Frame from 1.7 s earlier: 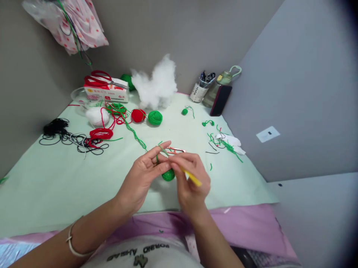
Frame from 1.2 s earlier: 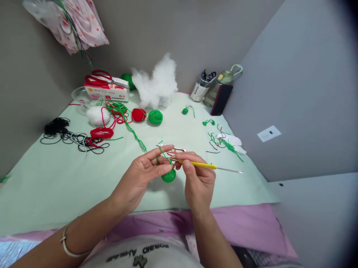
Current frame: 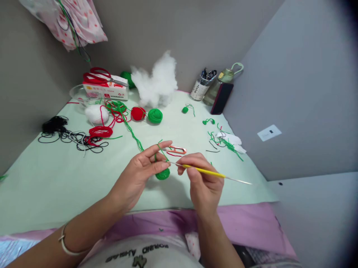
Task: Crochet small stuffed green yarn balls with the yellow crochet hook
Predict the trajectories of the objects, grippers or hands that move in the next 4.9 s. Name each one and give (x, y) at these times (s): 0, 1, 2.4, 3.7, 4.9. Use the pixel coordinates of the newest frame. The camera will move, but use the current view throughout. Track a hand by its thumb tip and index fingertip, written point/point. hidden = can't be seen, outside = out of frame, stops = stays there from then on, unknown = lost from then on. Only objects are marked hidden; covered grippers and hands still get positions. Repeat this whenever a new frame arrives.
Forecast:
yellow crochet hook: (206, 172) (208, 171) (178, 148) hidden (172, 131)
small green crocheted ball: (162, 173) (156, 173) (151, 162) hidden (150, 147)
orange thread snips: (173, 150) (173, 150) hidden (142, 139) (151, 155)
loose green yarn strand: (137, 140) (138, 140) (132, 132) (117, 135) (117, 135)
left hand: (171, 161)/(171, 142) (171, 157)/(175, 148) (157, 145)/(154, 145) unknown
right hand: (185, 167)/(178, 162) (185, 164)/(176, 160) (169, 156)/(165, 147) (136, 145)/(138, 131) (166, 126)/(160, 126)

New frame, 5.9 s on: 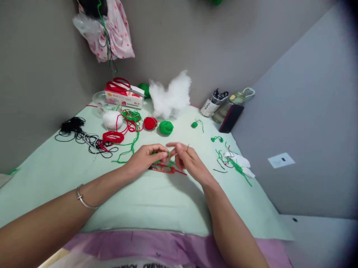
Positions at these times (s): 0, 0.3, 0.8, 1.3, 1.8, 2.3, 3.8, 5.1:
yellow crochet hook: (185, 150) (184, 158) (195, 151) (212, 150) (202, 147) (193, 145) stops
small green crocheted ball: (158, 159) (151, 154) (148, 157) (145, 149) (155, 150) (156, 153) (166, 162) (162, 175)
left hand: (171, 154)/(168, 157) (166, 152)/(166, 155) (158, 149)/(155, 152) (157, 142)/(156, 145) (158, 151)/(165, 145) (164, 149)/(166, 153) (170, 159)/(171, 161) (164, 157)/(168, 163)
right hand: (177, 144)/(169, 147) (169, 157)/(169, 162) (183, 149)/(181, 153) (214, 132)/(213, 133) (175, 143)/(177, 131) (166, 154)/(170, 161) (181, 136)/(181, 151) (179, 138)/(182, 155)

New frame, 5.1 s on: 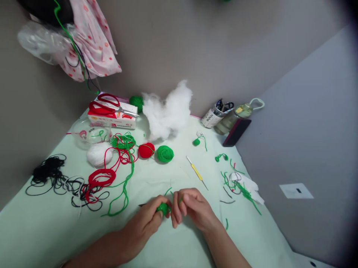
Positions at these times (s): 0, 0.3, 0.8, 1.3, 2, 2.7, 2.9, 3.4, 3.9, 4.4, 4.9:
small green crocheted ball: (163, 209) (164, 201) (198, 146) stops
green yarn ball: (164, 154) (164, 154) (164, 154) (164, 154) (164, 154) (165, 151) (180, 137) (180, 140) stops
loose green yarn strand: (124, 190) (124, 190) (124, 190) (124, 190) (124, 190) (124, 190) (124, 190) (126, 183) (170, 177) (171, 172) (199, 191)
coiled bundle of green yarn: (123, 141) (123, 141) (123, 141) (123, 141) (123, 141) (123, 141) (123, 141) (123, 141) (123, 141) (123, 141) (137, 159)
left hand: (164, 209)/(170, 216) (166, 207)/(168, 197) outside/(215, 265) outside outside/(251, 267) outside/(223, 263) (190, 261)/(205, 263) (169, 253)/outside (155, 170)/(159, 162) (148, 166)/(152, 164) (134, 155)/(138, 145)
right hand: (183, 192)/(186, 214) (187, 185)/(189, 204) (214, 139)/(215, 142) (209, 134)/(212, 127) (205, 132)/(206, 128) (164, 156)/(159, 146) (163, 154)/(156, 147) (131, 193)/(132, 196) (190, 175)/(184, 170) (198, 170)/(196, 171) (259, 194)/(247, 198)

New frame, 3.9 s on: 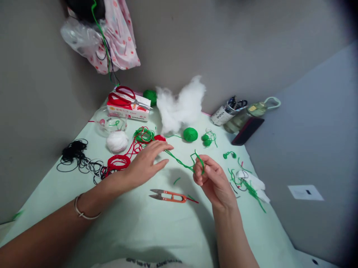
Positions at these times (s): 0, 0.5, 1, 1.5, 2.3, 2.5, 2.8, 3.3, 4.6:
loose green yarn strand: (183, 165) (182, 162) (209, 180) (213, 179) (211, 172) (212, 173) (215, 167) (179, 141) (184, 155)
coiled bundle of green yarn: (144, 135) (144, 135) (150, 149) (153, 150) (148, 135) stops
left hand: (168, 158)/(172, 152) (162, 154)/(165, 154) (148, 145)/(152, 136) (154, 149)/(161, 144) (146, 123)/(148, 113) (176, 146)/(179, 142) (185, 154)/(183, 158) (107, 85)/(105, 91) (157, 120)/(157, 111)
right hand: (202, 164)/(197, 160) (209, 161)/(207, 163) (270, 184)/(257, 189) (290, 185)/(274, 189) (284, 174)/(281, 179) (284, 175)/(280, 179) (289, 176)/(284, 182) (267, 164)/(264, 172) (229, 163)/(226, 169)

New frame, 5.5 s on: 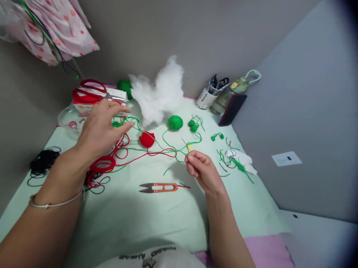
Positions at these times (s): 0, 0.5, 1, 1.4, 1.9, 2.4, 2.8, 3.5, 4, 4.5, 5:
yellow crochet hook: (191, 150) (191, 150) (191, 150) (192, 151) (209, 145) (209, 145) (192, 154) (178, 161) (183, 164) (188, 159) (181, 164)
loose green yarn strand: (165, 149) (166, 142) (177, 152) (165, 154) (159, 159) (164, 161) (163, 163) (164, 162) (163, 162) (168, 164) (163, 169)
left hand: (138, 119)/(137, 114) (182, 157)/(189, 169) (179, 150)/(183, 155) (165, 146)/(168, 148) (162, 155)/(164, 157) (170, 163)/(171, 165) (171, 165)/(170, 168) (167, 169)/(172, 163) (160, 156)/(164, 156) (166, 163)/(168, 162) (166, 162)/(168, 167)
right hand: (187, 154)/(186, 162) (179, 161)/(178, 168) (179, 158)/(178, 164) (198, 157)/(196, 158) (213, 150)/(209, 150) (208, 153)/(207, 144) (188, 157)/(187, 155) (163, 168)/(166, 165) (166, 163)/(166, 164) (171, 161)/(172, 161) (164, 172)/(166, 171)

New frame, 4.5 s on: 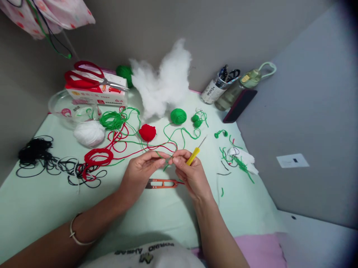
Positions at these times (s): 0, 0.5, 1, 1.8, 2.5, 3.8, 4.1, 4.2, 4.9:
yellow crochet hook: (192, 156) (185, 162) (191, 157) (202, 158) (191, 184) (197, 158) (196, 163) (197, 163) (204, 166)
loose green yarn strand: (169, 161) (164, 166) (168, 161) (167, 161) (164, 159) (168, 164) (171, 165) (171, 166) (174, 173)
left hand: (167, 159)/(169, 158) (167, 158)/(169, 164) (168, 162)/(168, 159) (165, 158)/(163, 161) (163, 156)/(161, 159) (168, 162)/(167, 166) (171, 166)/(172, 170) (170, 165)/(171, 168) (153, 120)/(169, 160)
right hand: (173, 157)/(173, 157) (165, 169)/(167, 167) (169, 160)/(172, 160) (193, 150)/(178, 158) (177, 174)/(172, 170) (186, 157)/(179, 161) (181, 162)/(176, 163) (182, 161)/(176, 163) (190, 165)/(184, 169)

